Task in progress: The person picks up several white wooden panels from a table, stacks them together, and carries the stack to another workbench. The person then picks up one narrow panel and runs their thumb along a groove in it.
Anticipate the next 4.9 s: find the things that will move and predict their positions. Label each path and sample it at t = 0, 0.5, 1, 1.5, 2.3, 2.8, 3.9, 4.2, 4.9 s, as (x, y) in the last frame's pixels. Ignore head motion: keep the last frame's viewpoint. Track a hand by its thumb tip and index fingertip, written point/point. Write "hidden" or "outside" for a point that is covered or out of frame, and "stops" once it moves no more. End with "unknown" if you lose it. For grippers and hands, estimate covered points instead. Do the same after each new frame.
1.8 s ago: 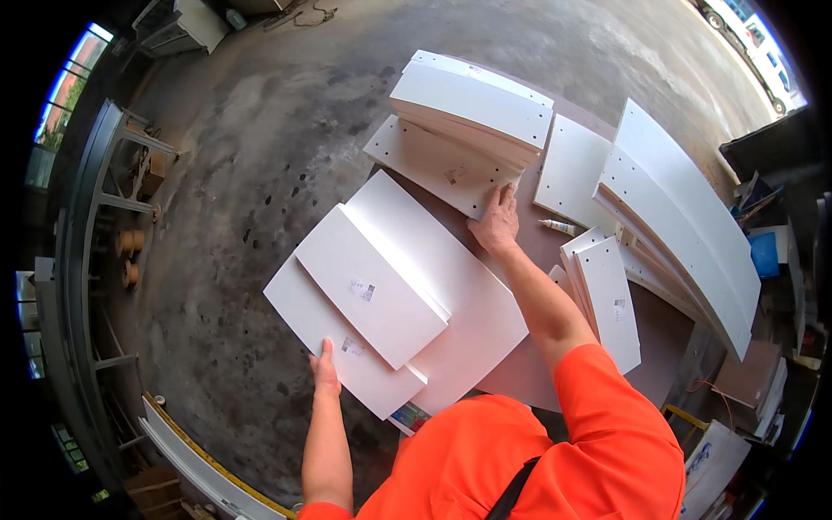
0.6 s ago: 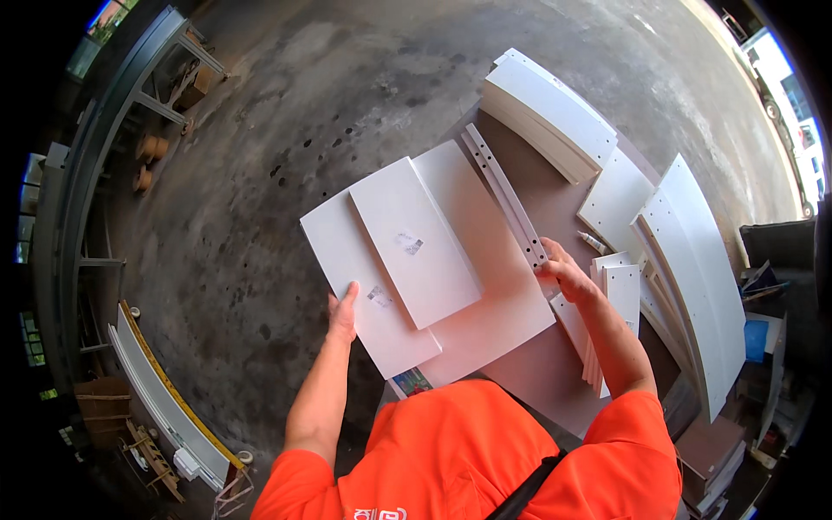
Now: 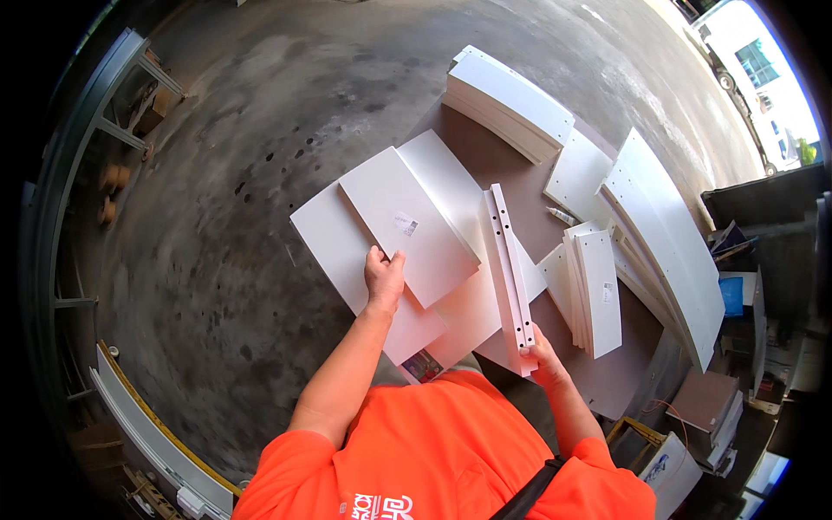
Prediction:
short plain white panel: (408, 225) (408, 215) (422, 208) (437, 196) (483, 172) (483, 172) (467, 174) (466, 185) (500, 210)
pair of long drilled white panels: (510, 279) (508, 283) (518, 270) (527, 267) (483, 265) (434, 228) (412, 232) stops
long plain white panel: (345, 266) (345, 266) (345, 266) (345, 266) (345, 266) (371, 266) stops
left hand: (401, 251)/(388, 247) (418, 229)/(398, 239) (436, 250)/(390, 240) (432, 229)/(385, 223) (425, 213)/(407, 201) (359, 289)/(336, 288) (361, 290)/(350, 284) stops
right hand: (524, 349)/(516, 318) (516, 356)/(507, 325) (520, 350)/(515, 316) (525, 348)/(525, 312) (502, 351)/(510, 308) (463, 300)/(482, 252) (481, 171)/(504, 145) (474, 192)/(488, 175) (506, 215)/(521, 217)

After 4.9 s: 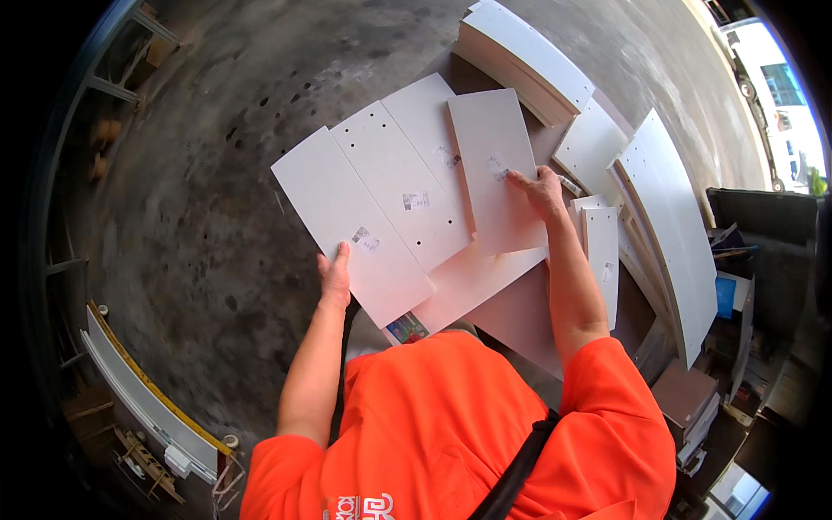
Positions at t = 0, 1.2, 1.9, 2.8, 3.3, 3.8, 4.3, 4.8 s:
short plain white panel: (498, 169) (475, 297) (463, 297) (457, 312) (490, 264) (422, 177) stops
long plain white panel: (352, 227) (351, 230) (347, 227) (354, 233) (353, 236) (345, 244) stops
left hand: (342, 244)/(333, 239) (301, 169)/(286, 154) (308, 158)/(309, 160) (323, 155)/(327, 157) (351, 143)/(360, 137) (354, 124)/(362, 131) (355, 132)/(362, 128) (349, 129)/(359, 124)
right hand: (504, 175)/(519, 178) (471, 309)/(477, 313) (456, 305)/(467, 311) (464, 322)/(459, 334) (505, 282)/(503, 302) (435, 191)/(467, 190) (429, 235)/(451, 250) (425, 233)/(447, 247)

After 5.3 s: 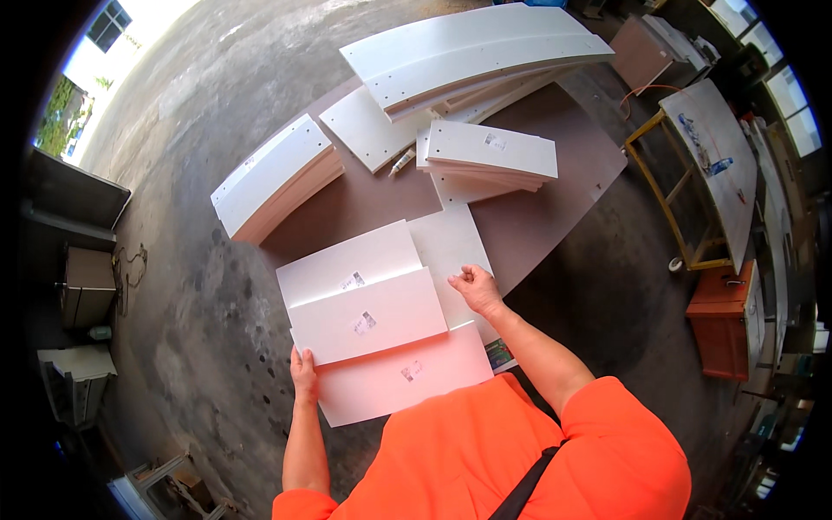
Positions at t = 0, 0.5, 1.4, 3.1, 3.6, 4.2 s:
narrow drilled white panel pair: hidden hidden (474, 190) (528, 186) (513, 221) (464, 264)
narrow white panel with corner holes: hidden hidden (460, 161) (519, 187) (498, 231) (458, 253)
stack of narrow white panels: (493, 148) (490, 152) (538, 177) (560, 139) stops
left hand: (306, 349)/(305, 338) (305, 352)/(284, 351) (452, 167)/(443, 171) (469, 202)/(461, 172) (455, 204)/(444, 197) (303, 333)/(275, 332)
right hand: (449, 278)/(462, 269) (552, 163)/(549, 174) (587, 195)/(577, 196) (545, 213)/(563, 188) (533, 265)/(527, 257) (489, 302)/(494, 311)

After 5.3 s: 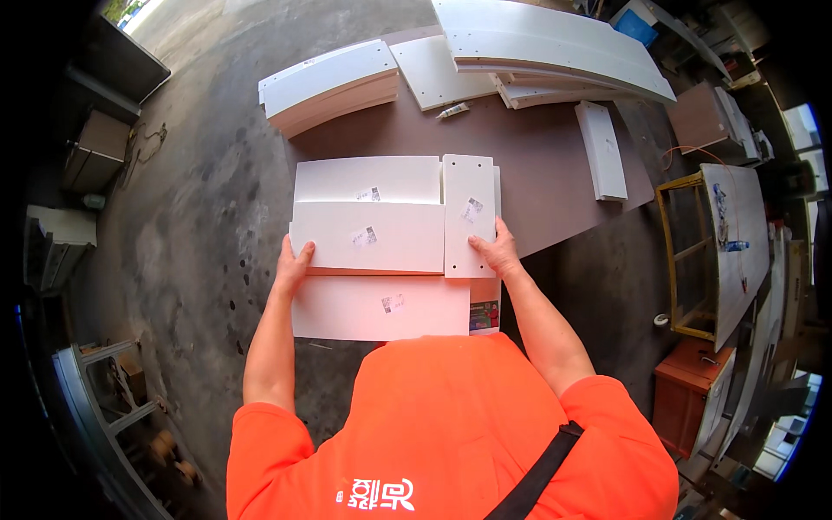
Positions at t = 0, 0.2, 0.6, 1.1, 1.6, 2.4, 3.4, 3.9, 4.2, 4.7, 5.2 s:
short plain white panel: (368, 237) (370, 236) (380, 242) (344, 241) (369, 239) (534, 186) (533, 153) stops
plain white panel stack: (368, 181) (368, 181) (368, 181) (368, 181) (368, 181) (368, 181) (382, 188) (392, 189) stops
pair of long drilled white panels: hidden hidden (292, 248) (292, 248) (292, 248) (292, 248) (388, 243) (386, 249) stops
long plain white panel: (381, 307) (381, 307) (381, 307) (381, 307) (381, 307) (379, 310) (387, 306) (387, 306) (387, 307) (405, 309) (404, 309)
large white panel with colourful sticker: (484, 296) (484, 296) (484, 296) (484, 296) (484, 296) (484, 296) (484, 296) (484, 296) (484, 296) (484, 296) (306, 198)
narrow drilled white panel pair: (469, 218) (472, 219) (468, 202) (468, 202) (468, 202) (468, 202) (477, 204) (490, 204) stops
narrow white panel with corner holes: (469, 214) (472, 214) (507, 218) (415, 243) (431, 256) (555, 225) (552, 195) stops
left hand: (313, 242)/(297, 230) (316, 244)/(289, 226) (330, 254)/(300, 238) (348, 257)/(318, 239) (392, 286)/(366, 247) (302, 274)/(300, 273) (325, 210)/(305, 200) (304, 251)/(282, 240) (323, 295)/(299, 285) (330, 287)/(294, 281) (315, 264)/(311, 275)
right hand: (471, 237)/(484, 219) (476, 235)/(490, 220) (517, 226)/(523, 228) (430, 241)/(438, 216) (450, 275)/(468, 231) (555, 230)/(560, 243) (478, 245)/(506, 220) (486, 248)/(510, 223) (483, 249)/(502, 226) (487, 249)/(505, 234) (496, 253)/(495, 265)

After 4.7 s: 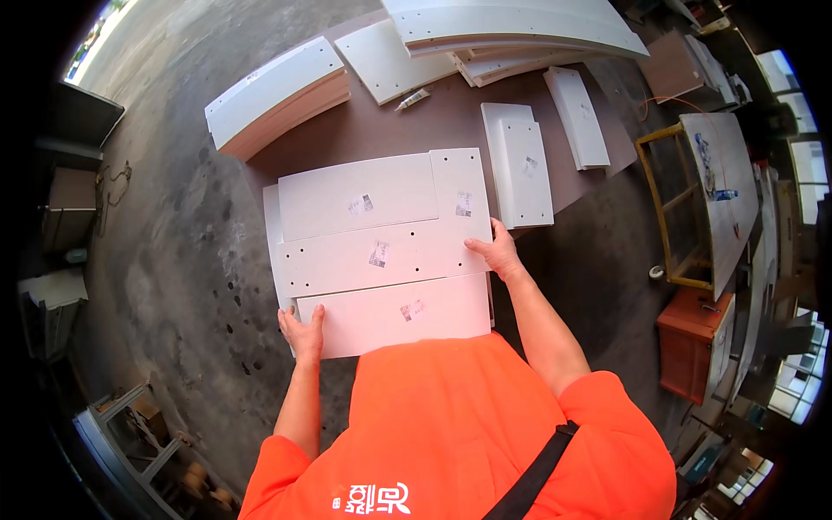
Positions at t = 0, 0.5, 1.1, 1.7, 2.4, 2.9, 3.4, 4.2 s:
plain white panel stack: (358, 198) (357, 199) (364, 211) (514, 290) (627, 393) (662, 423) (694, 405) (711, 362)
pair of long drilled white panels: (364, 257) (359, 258) (360, 270) (453, 325) (594, 398) (641, 416) (677, 408) (698, 378)
long plain white panel: (395, 316) (394, 317) (380, 333) (427, 381) (559, 415) (620, 417) (657, 416) (686, 398)
large white panel with colourful sticker: (273, 240) (273, 227) (275, 215) (449, 194) (650, 336) (685, 382) (708, 373) (707, 348)
narrow drilled white panel pair: (462, 209) (462, 212) (464, 252) (557, 413) (617, 470) (642, 473) (685, 447) (717, 389)
left hand: (317, 307)/(281, 307) (297, 289)/(296, 298) (283, 261)/(285, 270) (410, 246)/(396, 256) (626, 344)/(605, 342) (673, 382)/(658, 374) (696, 374)/(682, 369) (697, 362)/(686, 366)
right hand: (468, 241)/(484, 221) (478, 243)/(479, 253) (467, 279)/(459, 288) (510, 402)/(500, 395) (575, 458)/(567, 449) (608, 465)/(599, 462) (660, 447)/(653, 444) (703, 395)/(697, 394)

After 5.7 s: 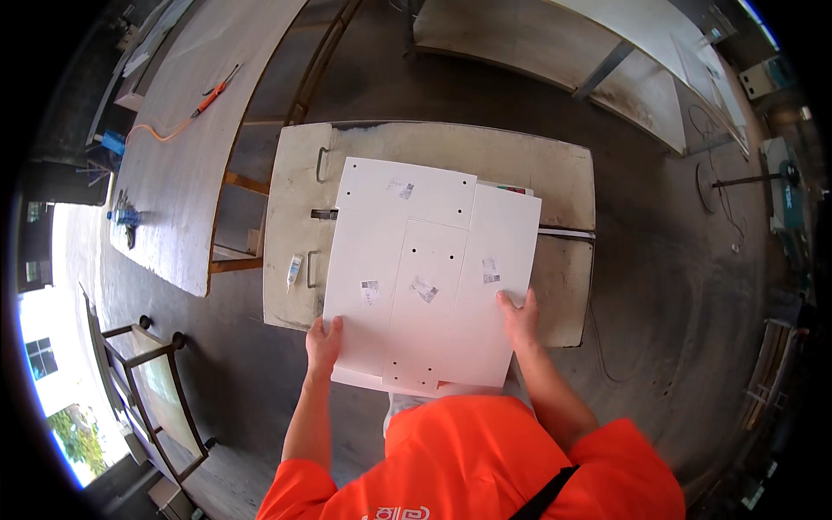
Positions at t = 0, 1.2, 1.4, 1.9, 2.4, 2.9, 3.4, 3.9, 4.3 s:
plain white panel stack: (364, 292) (371, 287) (355, 275) (355, 275) (355, 275) (355, 275) hidden hidden hidden
long plain white panel: (494, 286) (496, 283) (491, 283) (496, 281) (499, 278) (459, 276) hidden hidden hidden
left hand: (338, 319)/(333, 319) (381, 178)/(362, 155) (377, 180)/(357, 158) (482, 281)/(487, 241) (436, 259)/(432, 230) (272, 336)/(268, 328) (300, 430)/(306, 432) (237, 425)/(243, 426) (154, 410)/(156, 410)
right hand: (499, 294)/(512, 283) (507, 289)/(513, 278) (504, 288)/(510, 278) (532, 216)/(531, 217) (542, 204)/(547, 202) (365, 290)/(371, 278) (270, 317)/(273, 306) (246, 333)/(251, 327) (217, 329)/(219, 330)

